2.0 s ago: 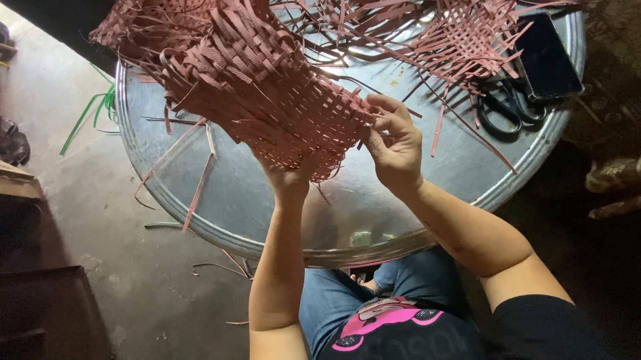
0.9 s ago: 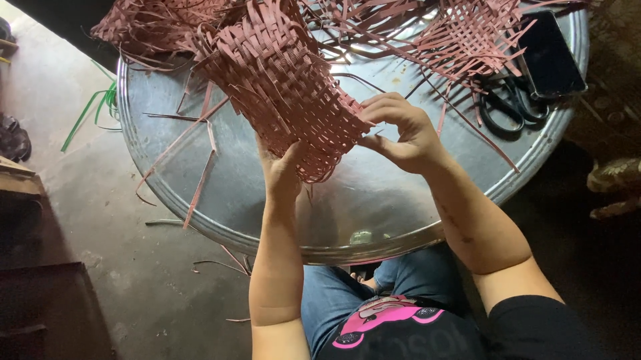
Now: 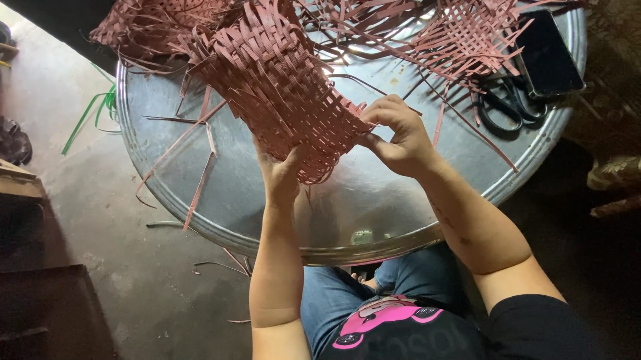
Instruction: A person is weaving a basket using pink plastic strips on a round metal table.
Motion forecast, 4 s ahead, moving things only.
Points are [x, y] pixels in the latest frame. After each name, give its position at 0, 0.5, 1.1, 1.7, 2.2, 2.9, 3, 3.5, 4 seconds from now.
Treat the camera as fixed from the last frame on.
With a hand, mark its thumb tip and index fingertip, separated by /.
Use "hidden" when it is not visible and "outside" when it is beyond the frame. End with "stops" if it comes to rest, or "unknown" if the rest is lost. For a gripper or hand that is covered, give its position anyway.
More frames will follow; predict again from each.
left hand: [308, 144]/[263, 112] [310, 143]/[266, 115] [284, 129]/[276, 107] [292, 129]/[266, 109] [308, 133]/[270, 110] [309, 145]/[259, 118] [307, 146]/[258, 119] [303, 140]/[267, 116] [298, 137]/[269, 109]
right hand: [353, 135]/[353, 130] [351, 130]/[358, 127] [354, 140]/[349, 126] [353, 137]/[352, 142] [347, 141]/[351, 144] [352, 139]/[351, 140] [351, 137]/[351, 139] [341, 149]/[355, 141] [353, 152]/[367, 135]

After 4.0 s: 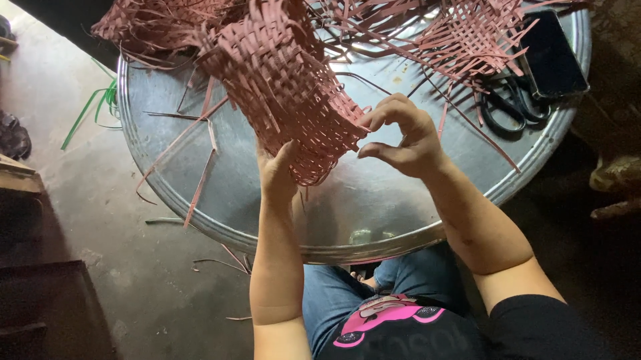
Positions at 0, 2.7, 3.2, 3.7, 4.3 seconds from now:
pink woven basket: [282, 90] [292, 89] [287, 87] [289, 85] [258, 92]
left hand: [302, 135]/[273, 107] [248, 194]/[255, 182] [245, 198]/[256, 184] [237, 197]/[250, 183] [232, 120]/[250, 93]

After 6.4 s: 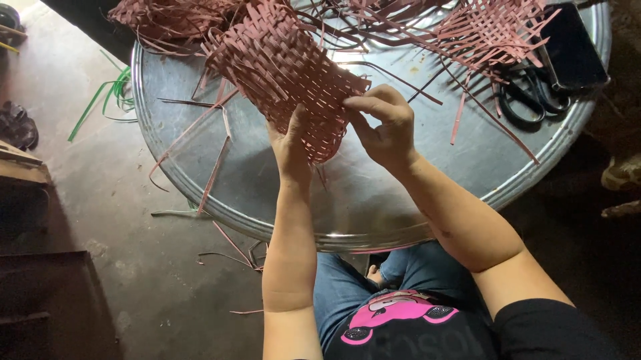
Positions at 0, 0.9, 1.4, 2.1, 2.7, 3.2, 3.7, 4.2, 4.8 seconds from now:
pink woven basket: [288, 80] [292, 79] [291, 79] [287, 75] [306, 77] [299, 75] [285, 73] [284, 71] [277, 74]
left hand: [306, 102]/[281, 92] [309, 107]/[288, 90] [308, 107]/[283, 89] [312, 108]/[282, 94] [307, 100]/[301, 85] [307, 104]/[289, 84] [300, 112]/[272, 97] [303, 116]/[271, 100] [306, 123]/[259, 105]
right hand: [347, 108]/[344, 101] [358, 112]/[353, 103] [361, 112]/[351, 102] [361, 113]/[365, 110] [360, 130]/[362, 125] [359, 119]/[363, 121] [361, 115]/[361, 119] [362, 119]/[363, 122] [360, 114]/[367, 118]

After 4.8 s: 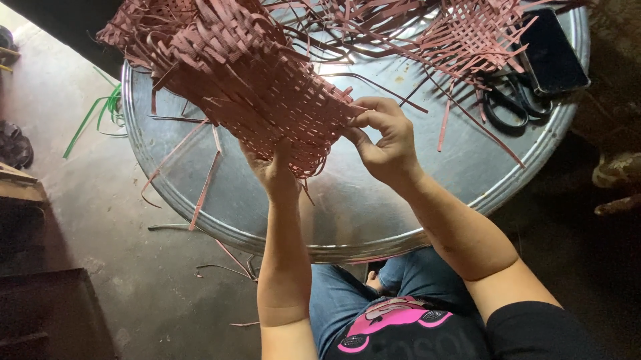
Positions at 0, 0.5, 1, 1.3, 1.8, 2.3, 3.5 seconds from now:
pink woven basket: [260, 90] [274, 88] [288, 92] [289, 89] [294, 85] [267, 84] [269, 84]
left hand: [292, 136]/[245, 120] [289, 134]/[255, 111] [287, 129]/[275, 109] [291, 129]/[275, 109] [301, 128]/[286, 104] [269, 118]/[281, 114] [292, 138]/[267, 110]
right hand: [343, 126]/[350, 130] [340, 132]/[357, 116] [344, 142]/[340, 135] [349, 133]/[351, 135] [351, 127]/[352, 127] [349, 118]/[354, 97] [327, 145]/[329, 144]

